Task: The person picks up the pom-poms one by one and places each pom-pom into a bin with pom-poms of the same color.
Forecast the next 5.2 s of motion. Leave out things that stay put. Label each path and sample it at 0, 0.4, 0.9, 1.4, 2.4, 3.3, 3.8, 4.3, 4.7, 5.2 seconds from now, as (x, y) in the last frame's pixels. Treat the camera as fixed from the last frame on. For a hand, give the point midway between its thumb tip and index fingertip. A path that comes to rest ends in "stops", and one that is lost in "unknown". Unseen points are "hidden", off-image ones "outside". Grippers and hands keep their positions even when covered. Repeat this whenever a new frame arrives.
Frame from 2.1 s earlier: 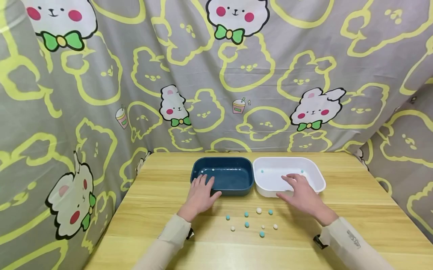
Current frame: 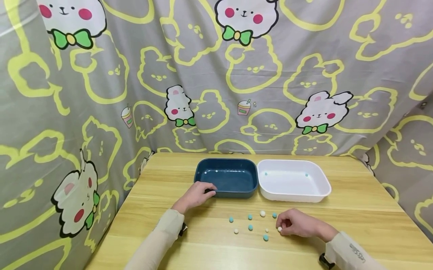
medium white pom-pom: (279, 229) (279, 223) (273, 211) (265, 198) (252, 185) (251, 178) (250, 175) (249, 173) (249, 173) (250, 184)
right hand: (280, 233) (280, 227) (274, 214) (266, 202) (252, 187) (250, 180) (250, 178) stops

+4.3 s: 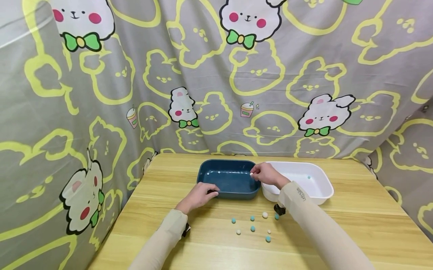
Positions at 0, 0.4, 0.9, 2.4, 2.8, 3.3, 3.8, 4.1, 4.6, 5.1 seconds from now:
medium white pom-pom: (252, 174) (251, 174) (252, 185) stops
small white pom-pom: (269, 232) (269, 232) (269, 232) (269, 232) (269, 232) (270, 232) (273, 232) (275, 231) (277, 222) (277, 215)
right hand: (252, 177) (252, 176) (255, 177) (273, 230) (272, 236) (270, 237) (273, 236) (275, 235) (278, 226) (278, 218)

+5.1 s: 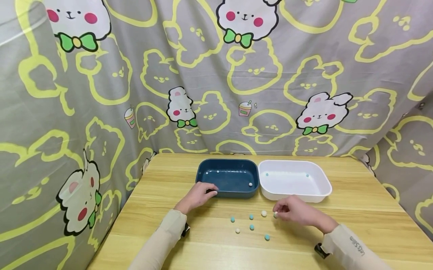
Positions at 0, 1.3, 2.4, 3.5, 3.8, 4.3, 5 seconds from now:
small white pom-pom: (276, 214) (271, 192) (262, 185) (251, 187) (249, 187) (249, 184) (248, 182)
right hand: (276, 216) (270, 195) (262, 186) (250, 189) (249, 189) (249, 187) (248, 184)

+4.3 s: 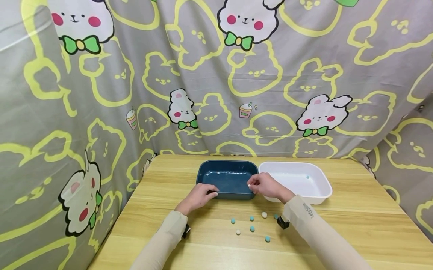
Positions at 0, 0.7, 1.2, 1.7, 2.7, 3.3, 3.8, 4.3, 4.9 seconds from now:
small white pom-pom: (249, 185) (248, 183) (250, 183) (249, 183) hidden (244, 176) stops
right hand: (249, 188) (249, 185) (250, 185) (249, 184) (248, 182) (249, 179) (258, 182) (270, 196) (275, 209)

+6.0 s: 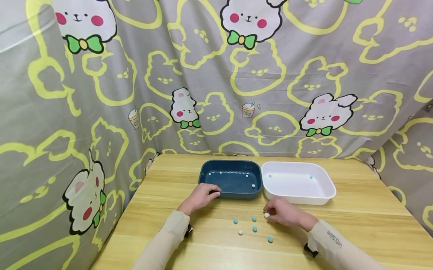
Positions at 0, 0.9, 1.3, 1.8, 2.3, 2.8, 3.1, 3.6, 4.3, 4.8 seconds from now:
large white pom-pom: (267, 215) (267, 215) (266, 213) (263, 208) (263, 198) (262, 193) (262, 192) (261, 190) (255, 184) (252, 182)
right hand: (266, 218) (267, 219) (266, 217) (262, 212) (262, 203) (262, 198) (261, 196) (260, 193) (255, 187) (252, 185)

